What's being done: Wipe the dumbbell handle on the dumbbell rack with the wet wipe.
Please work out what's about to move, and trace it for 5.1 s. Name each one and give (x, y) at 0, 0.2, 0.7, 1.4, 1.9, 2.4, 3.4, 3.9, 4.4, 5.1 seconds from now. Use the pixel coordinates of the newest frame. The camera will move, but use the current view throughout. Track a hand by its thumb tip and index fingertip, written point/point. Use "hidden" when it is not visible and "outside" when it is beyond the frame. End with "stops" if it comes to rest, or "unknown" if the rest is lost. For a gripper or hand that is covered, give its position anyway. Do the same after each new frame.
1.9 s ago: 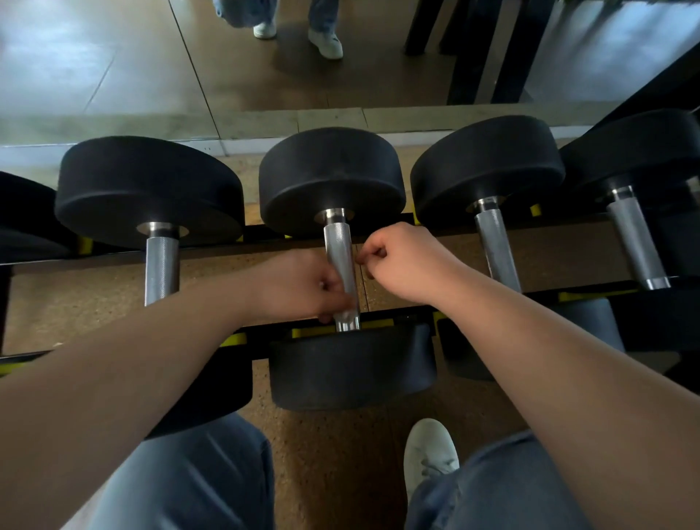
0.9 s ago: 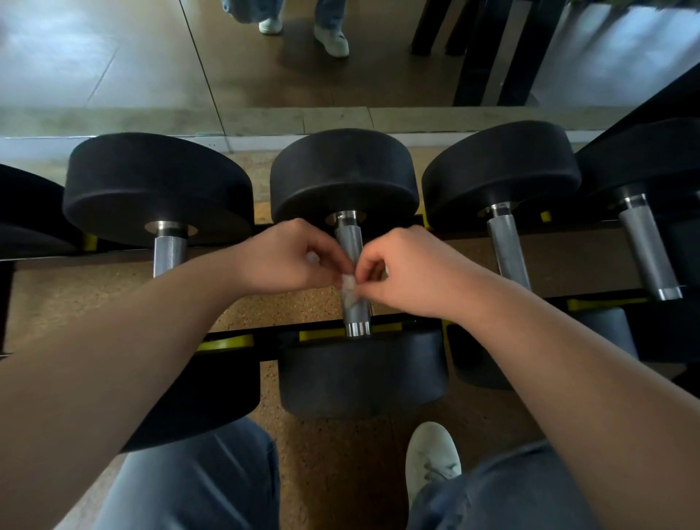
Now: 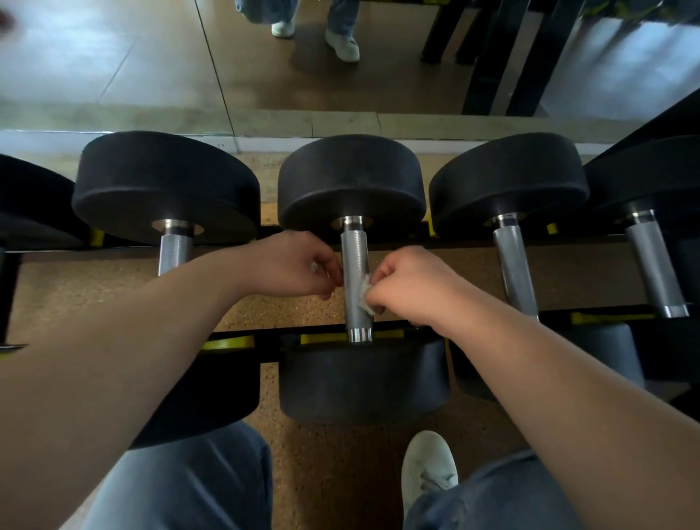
small white wet wipe: (366, 294) (370, 251) (372, 245) (361, 327) (339, 324) (337, 311) (338, 263) (337, 282) hidden hidden
left hand: (333, 284)/(343, 288) (334, 283)/(344, 287) (329, 276)/(343, 278) (328, 281)/(343, 281) (323, 287)/(337, 285) (322, 276)/(333, 279) (337, 260)/(341, 260) (338, 277)/(354, 269) (345, 299)/(368, 280) (342, 290)/(358, 285)
right hand: (365, 298)/(368, 290) (369, 247)/(360, 241) (372, 254)/(358, 240) (358, 327)/(366, 317) (331, 310)/(331, 309) (334, 294)/(334, 292) (368, 238)/(363, 241) (371, 241)/(363, 243) (375, 239)/(363, 243) (380, 246)/(369, 249)

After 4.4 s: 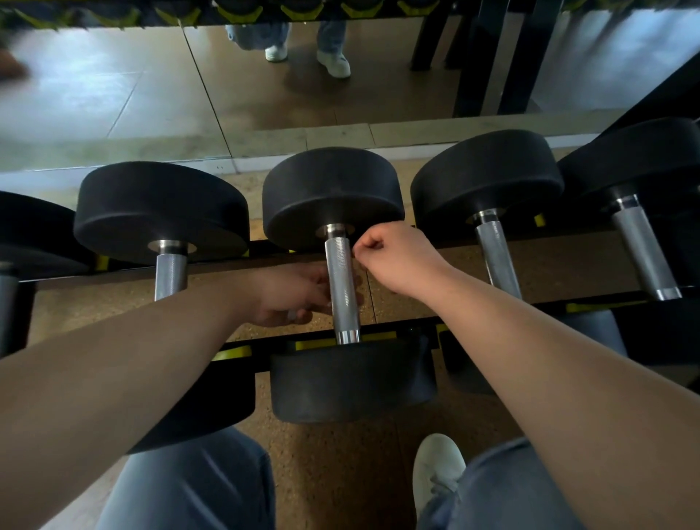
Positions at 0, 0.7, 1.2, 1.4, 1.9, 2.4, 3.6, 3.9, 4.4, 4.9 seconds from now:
small white wet wipe: hidden hidden (324, 263) (335, 314) (356, 329) (341, 262) (356, 283) (341, 272) (339, 284) (278, 278)
left hand: (333, 304)/(355, 285) (330, 296)/(346, 290) (324, 267)/(326, 268) (341, 316)/(323, 319) (360, 332)/(337, 320) (345, 255)/(338, 261) (327, 256)/(338, 264) (328, 256)/(338, 264) (323, 263)/(336, 269) (264, 246)/(288, 254)
right hand: (357, 244)/(346, 249) (363, 251)/(352, 255) (360, 252)/(350, 255) (360, 253)/(350, 257) (357, 244)/(347, 249) (342, 268)/(329, 252) (349, 282)/(348, 269) (335, 264)/(336, 255) (334, 274)/(325, 265) (276, 261)/(271, 259)

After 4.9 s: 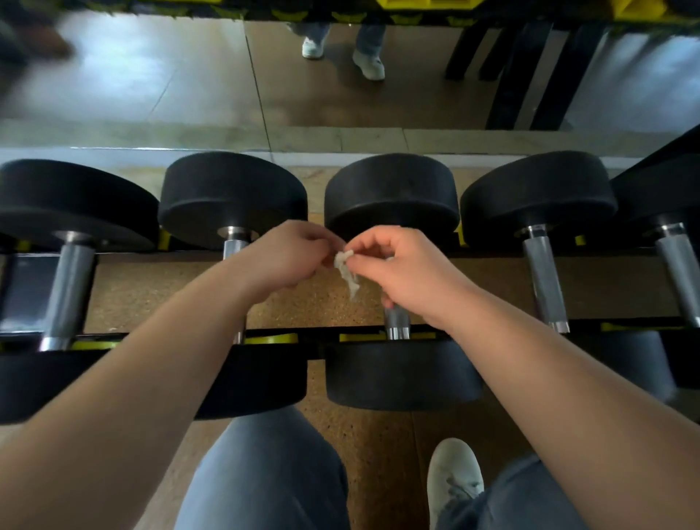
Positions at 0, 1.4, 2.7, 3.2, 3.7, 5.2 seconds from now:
small white wet wipe: (347, 271) (237, 251) (253, 259) (230, 254) (216, 254) hidden
left hand: (330, 240)/(351, 249) (200, 287)/(226, 274) (219, 271)/(233, 277) (201, 283)/(230, 273) (210, 283)/(216, 288) (224, 285)/(235, 277)
right hand: (347, 255)/(342, 253) (240, 246)/(231, 237) (255, 264)/(249, 256) (230, 252)/(234, 247) (210, 256)/(223, 235) (253, 231)/(243, 229)

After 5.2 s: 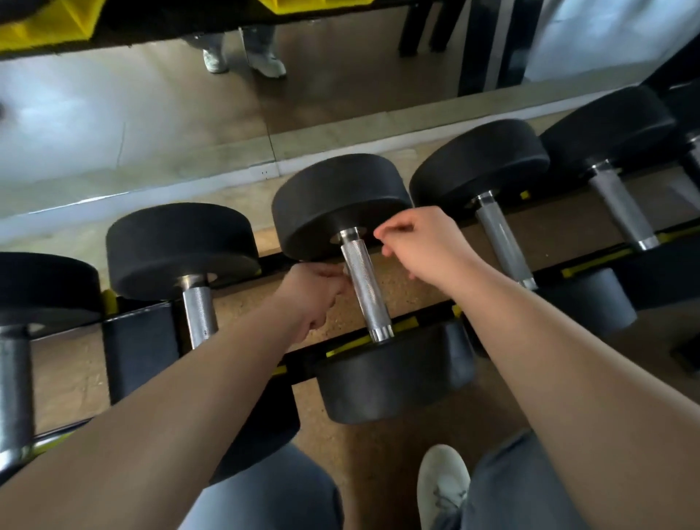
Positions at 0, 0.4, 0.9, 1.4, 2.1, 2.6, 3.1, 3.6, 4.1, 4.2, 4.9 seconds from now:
small white wet wipe: hidden hidden hidden hidden hidden (347, 280) (347, 254) (371, 259) (376, 263) (391, 312) (380, 281)
left hand: (347, 288)/(353, 278) (350, 288)/(358, 281) (354, 294)/(370, 283) (356, 312)/(375, 286) (347, 335)/(381, 326) (352, 284)/(353, 286) (353, 257)/(345, 265) (341, 255)/(349, 261) (339, 255)/(344, 265) (340, 256)/(346, 264) (339, 257)/(349, 261)
right hand: (382, 226)/(370, 226) (365, 235)/(356, 244) (371, 233)/(361, 242) (376, 238)/(367, 244) (391, 276)/(384, 286) (393, 254)/(376, 255) (362, 254)/(349, 243) (372, 253)/(364, 263) (388, 277)/(361, 272) (407, 303)/(384, 307) (374, 267)/(366, 269)

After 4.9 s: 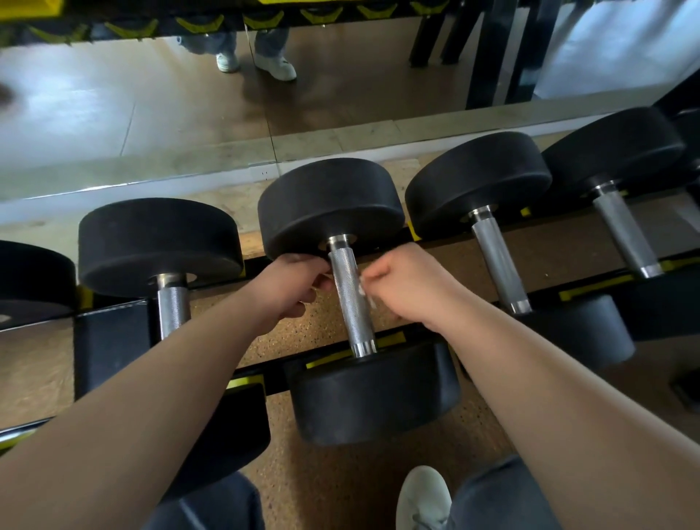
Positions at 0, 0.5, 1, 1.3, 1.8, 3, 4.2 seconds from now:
small white wet wipe: (366, 293) (360, 284) (344, 293) (335, 316) (189, 325) (149, 331) (199, 351)
left hand: (326, 264)/(337, 270) (330, 267)/(341, 269) (322, 278)/(340, 276) (295, 291)/(316, 284) (145, 329)/(159, 319) (157, 333)/(161, 311) (143, 332)/(169, 318)
right hand: (360, 278)/(353, 279) (355, 281)/(352, 272) (342, 285)/(340, 278) (332, 308)/(333, 303) (196, 312)/(193, 308) (152, 308)/(151, 299) (194, 352)/(202, 360)

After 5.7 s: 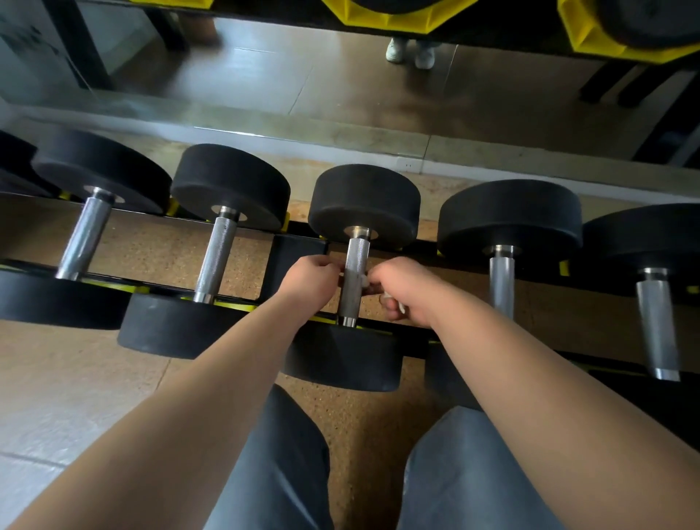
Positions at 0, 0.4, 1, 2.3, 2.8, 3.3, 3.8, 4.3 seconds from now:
small white wet wipe: (366, 281) (370, 256) (368, 269) (348, 274) (346, 279) (362, 307) (366, 294) (364, 297)
left hand: (332, 261)/(344, 255) (331, 261)/(343, 257) (344, 269)/(347, 264) (341, 271)/(353, 272) (337, 274)/(356, 272) (350, 267)/(360, 270) (350, 260)/(364, 252) (348, 261)/(359, 250)
right hand: (370, 280)/(363, 281) (370, 259)/(367, 248) (365, 268)/(360, 262) (349, 264)/(351, 259) (342, 272)/(345, 268) (370, 303)/(358, 301) (371, 300)/(358, 294) (367, 301)/(359, 303)

